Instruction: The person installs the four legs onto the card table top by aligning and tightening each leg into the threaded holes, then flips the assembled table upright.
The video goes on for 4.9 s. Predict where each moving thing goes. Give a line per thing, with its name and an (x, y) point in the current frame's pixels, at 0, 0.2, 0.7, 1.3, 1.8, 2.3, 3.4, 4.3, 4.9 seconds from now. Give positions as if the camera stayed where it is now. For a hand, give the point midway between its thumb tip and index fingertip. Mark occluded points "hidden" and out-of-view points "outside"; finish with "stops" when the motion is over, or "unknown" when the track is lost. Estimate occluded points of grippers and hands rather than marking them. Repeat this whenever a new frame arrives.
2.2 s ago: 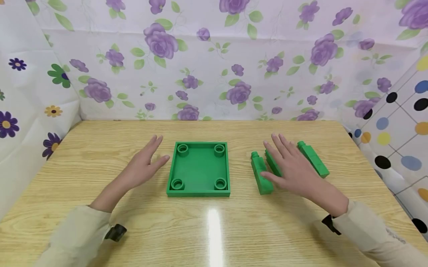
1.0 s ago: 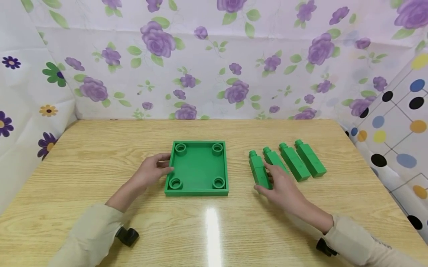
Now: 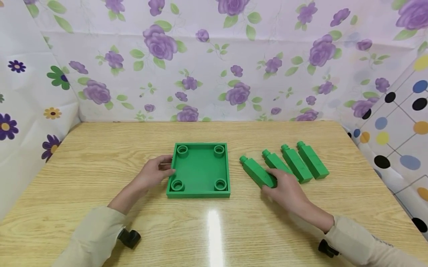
green table leg: (258, 173) (258, 172) (263, 156) (254, 145) (238, 138) (213, 133) (183, 132) (182, 136) (181, 138)
right hand: (261, 176) (261, 173) (266, 157) (259, 142) (239, 129) (211, 123) (179, 119) (176, 124) (173, 127)

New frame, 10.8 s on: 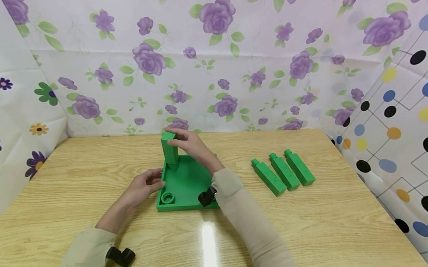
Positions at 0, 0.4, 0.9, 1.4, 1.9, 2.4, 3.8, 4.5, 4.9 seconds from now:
right hand: (165, 135) (164, 137) (167, 142) (168, 142) (167, 144) (162, 141) (161, 144) (164, 146) (164, 139)

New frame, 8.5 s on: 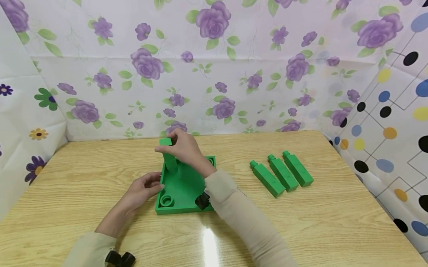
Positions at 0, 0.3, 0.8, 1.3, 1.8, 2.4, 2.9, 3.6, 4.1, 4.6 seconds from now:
right hand: (162, 145) (163, 146) (162, 145) (164, 140) (163, 142) (164, 145) (165, 146) (165, 145) (164, 145) (173, 144)

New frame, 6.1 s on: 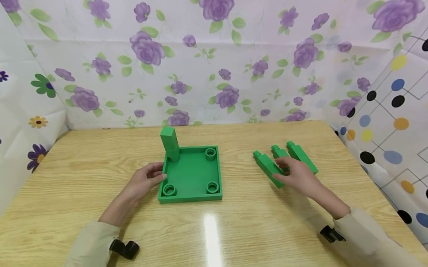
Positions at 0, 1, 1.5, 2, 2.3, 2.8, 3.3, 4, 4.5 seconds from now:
green table leg: (269, 168) (268, 168) (268, 163) (262, 159) (255, 152) (237, 140) (219, 135) (208, 140) (209, 141)
right hand: (270, 167) (272, 170) (273, 160) (265, 148) (257, 139) (238, 125) (217, 120) (204, 126) (206, 126)

